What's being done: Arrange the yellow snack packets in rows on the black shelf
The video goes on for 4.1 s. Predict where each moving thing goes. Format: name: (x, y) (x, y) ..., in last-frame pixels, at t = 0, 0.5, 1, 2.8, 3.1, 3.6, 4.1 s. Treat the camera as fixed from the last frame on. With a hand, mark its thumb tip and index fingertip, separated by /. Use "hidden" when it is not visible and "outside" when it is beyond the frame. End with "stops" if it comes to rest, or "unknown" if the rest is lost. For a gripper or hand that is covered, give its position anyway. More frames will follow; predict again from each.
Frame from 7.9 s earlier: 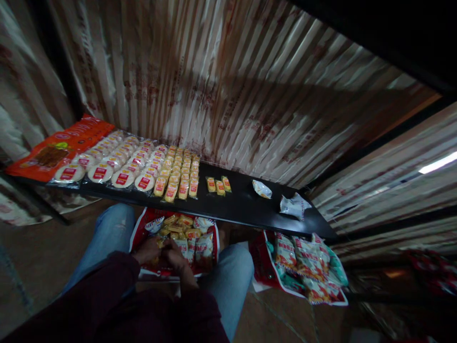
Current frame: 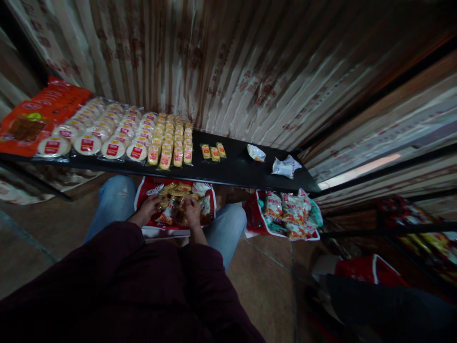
left hand: (165, 200)/(162, 195) (175, 207)/(174, 194) (174, 209)/(171, 200) (170, 204)/(169, 204) stops

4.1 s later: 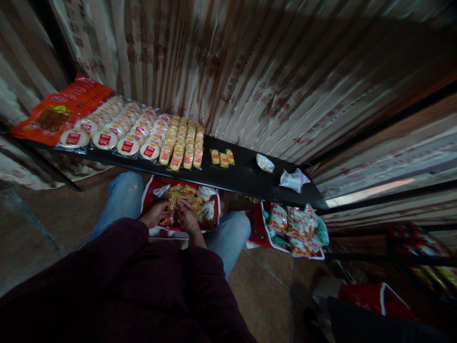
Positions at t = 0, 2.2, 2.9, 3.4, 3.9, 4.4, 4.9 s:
yellow snack packet with red label: (173, 205) (192, 179) (191, 165) (189, 164) stops
left hand: (172, 204)/(173, 204) (185, 187)/(189, 181) (188, 174)/(189, 167) (186, 175)/(190, 170) (183, 176)/(190, 171) (180, 177)/(185, 171) (176, 176)/(182, 169)
right hand: (181, 205)/(180, 201) (190, 188)/(195, 181) unknown

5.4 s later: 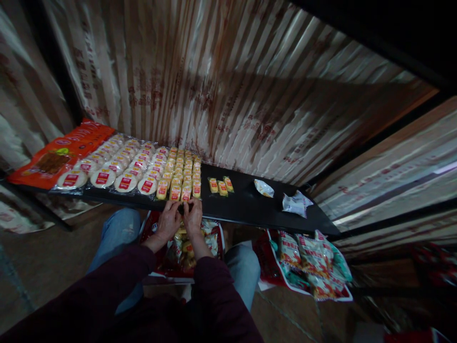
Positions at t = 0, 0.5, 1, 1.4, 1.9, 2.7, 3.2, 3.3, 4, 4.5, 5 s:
left hand: (176, 213)/(183, 204) (177, 215)/(184, 204) (175, 224)/(182, 211) (178, 216)/(183, 208) (173, 217)/(182, 206) (176, 202)/(175, 187) (179, 202)/(181, 188) (179, 202)/(183, 189) stops
right hand: (188, 203)/(187, 204) (192, 210)/(188, 208) (190, 235)/(186, 231) (190, 219)/(188, 213) (188, 204)/(193, 194) (186, 201)/(193, 190) (184, 200)/(191, 188) (185, 200)/(190, 188) (191, 193)/(197, 185) (195, 194)/(201, 183) (195, 194)/(200, 183)

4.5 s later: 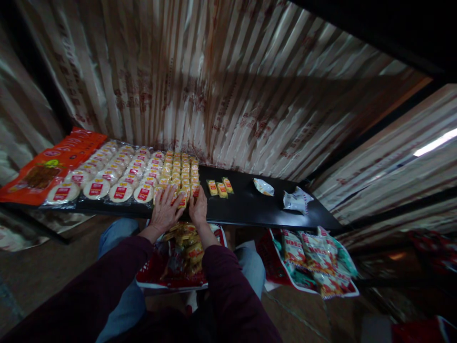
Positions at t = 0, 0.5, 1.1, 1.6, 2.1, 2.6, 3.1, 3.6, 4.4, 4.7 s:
left hand: (182, 208)/(184, 194) (181, 207)/(182, 194) (181, 207)/(181, 192) (179, 206)/(179, 191) (171, 213)/(170, 198) (173, 209)/(171, 195) (174, 208)/(173, 191) (175, 210)/(173, 193) (181, 208)/(181, 190) (180, 206)/(180, 189)
right hand: (194, 199)/(200, 186) (194, 199)/(198, 186) (189, 203)/(188, 193) (184, 206)/(186, 194) (184, 205)/(187, 193) (185, 206)/(189, 193) (184, 205)/(189, 193) (185, 205)/(189, 193) (188, 197)/(195, 187) (186, 198)/(192, 187)

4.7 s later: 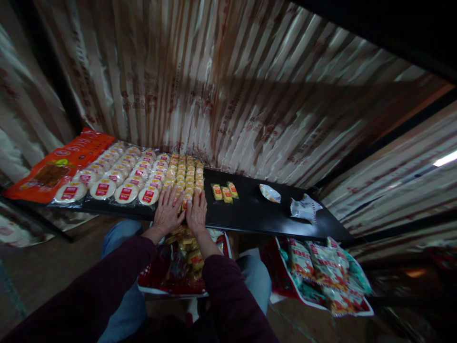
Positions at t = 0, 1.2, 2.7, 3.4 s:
left hand: (184, 210)/(185, 192) (182, 214)/(188, 199) (179, 254)/(185, 241) (181, 261)/(181, 247)
right hand: (190, 201)/(196, 190) (195, 210)/(199, 200) (189, 249)/(191, 241) (187, 251)/(184, 250)

